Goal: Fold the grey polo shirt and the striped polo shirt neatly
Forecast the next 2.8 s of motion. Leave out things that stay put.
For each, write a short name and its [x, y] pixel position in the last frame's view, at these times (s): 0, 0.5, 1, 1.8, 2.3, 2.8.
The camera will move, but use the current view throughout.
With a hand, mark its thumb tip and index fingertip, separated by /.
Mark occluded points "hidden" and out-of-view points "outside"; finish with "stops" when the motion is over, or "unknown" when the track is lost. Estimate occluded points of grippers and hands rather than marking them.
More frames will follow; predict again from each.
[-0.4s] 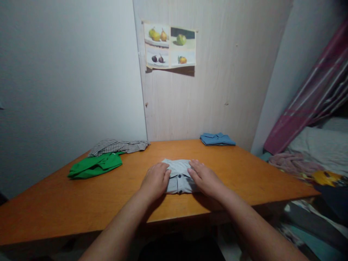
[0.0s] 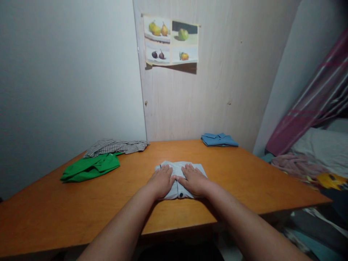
left hand: [175, 178]/[172, 171] [176, 181]/[173, 171] [176, 205]/[175, 199] [169, 186]/[170, 188] [164, 191]/[173, 185] [176, 221]/[178, 191]
right hand: [176, 178]/[182, 169] [177, 180]/[182, 169] [197, 203]/[196, 196] [201, 188]/[197, 187] [203, 193]/[194, 189] [194, 227]/[186, 192]

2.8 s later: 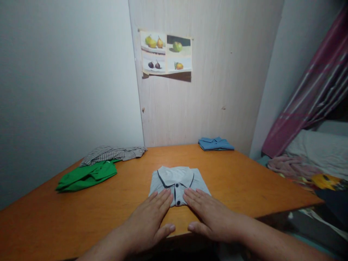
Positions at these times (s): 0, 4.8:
grey polo shirt: [177, 187] [216, 138]
left hand: [173, 227]/[175, 197] [220, 141]/[216, 140]

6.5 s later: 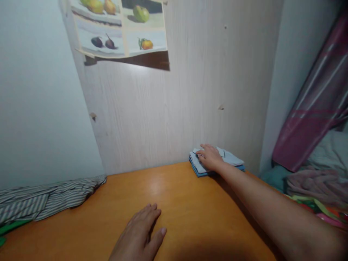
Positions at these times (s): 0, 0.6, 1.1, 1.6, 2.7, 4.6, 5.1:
striped polo shirt: [43, 201] [43, 201] [43, 201] [43, 201] [43, 201] [39, 206] [55, 248]
left hand: [164, 231]/[162, 212] [164, 233]/[163, 214] [164, 232]/[162, 214] [162, 231]/[161, 214] [153, 214]/[156, 209] [103, 210]/[99, 219] outside
right hand: [200, 156]/[197, 153] [192, 160]/[192, 157] [199, 149]/[200, 151] [201, 156]/[205, 155] [159, 218]/[161, 230] [152, 224]/[151, 232] [152, 216]/[150, 231]

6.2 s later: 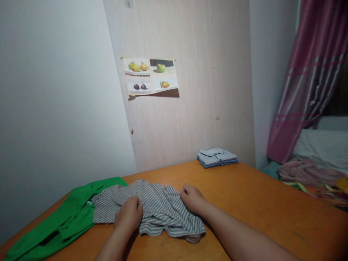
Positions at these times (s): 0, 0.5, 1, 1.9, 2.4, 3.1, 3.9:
striped polo shirt: [152, 207] [163, 205] [157, 208] [168, 204] [160, 212] [169, 212] [167, 215]
left hand: [139, 205]/[139, 206] [157, 207]/[152, 202] [140, 216]/[143, 213] unknown

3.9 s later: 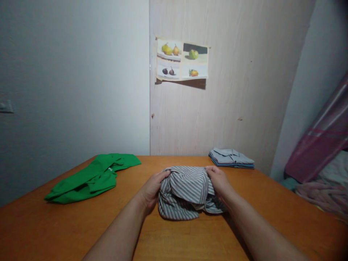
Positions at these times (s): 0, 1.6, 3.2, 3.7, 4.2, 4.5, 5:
striped polo shirt: [189, 191] [191, 196] [189, 191] [182, 195] [184, 207] stops
left hand: [172, 173]/[176, 173] [156, 172]/[154, 174] unknown
right hand: [204, 169]/[204, 170] [218, 163]/[216, 168] [209, 166]/[210, 160] [190, 192]/[187, 187] [187, 212]/[190, 217] [183, 195]/[182, 194] [186, 202]/[183, 199]

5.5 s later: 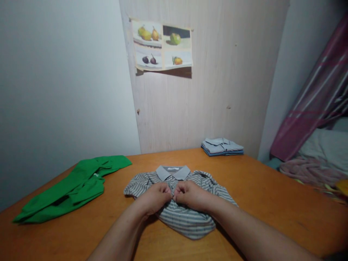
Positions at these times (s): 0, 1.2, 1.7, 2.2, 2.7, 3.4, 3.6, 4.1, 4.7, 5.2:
left hand: [169, 199]/[169, 199] [170, 202]/[172, 193] [172, 198]/[172, 194] [175, 195]/[178, 190] [174, 193]/[175, 192] [173, 186]/[167, 196] [169, 195]/[166, 197] [168, 197]/[168, 196] [171, 195]/[171, 195] [172, 193]/[173, 194]
right hand: [177, 200]/[177, 200] [176, 199]/[178, 200] [178, 193]/[178, 194] [179, 192]/[180, 197] [179, 191]/[179, 194] [176, 204]/[177, 207] [176, 212]/[177, 215] [178, 193]/[177, 192] [178, 196]/[178, 195] [177, 194]/[178, 195]

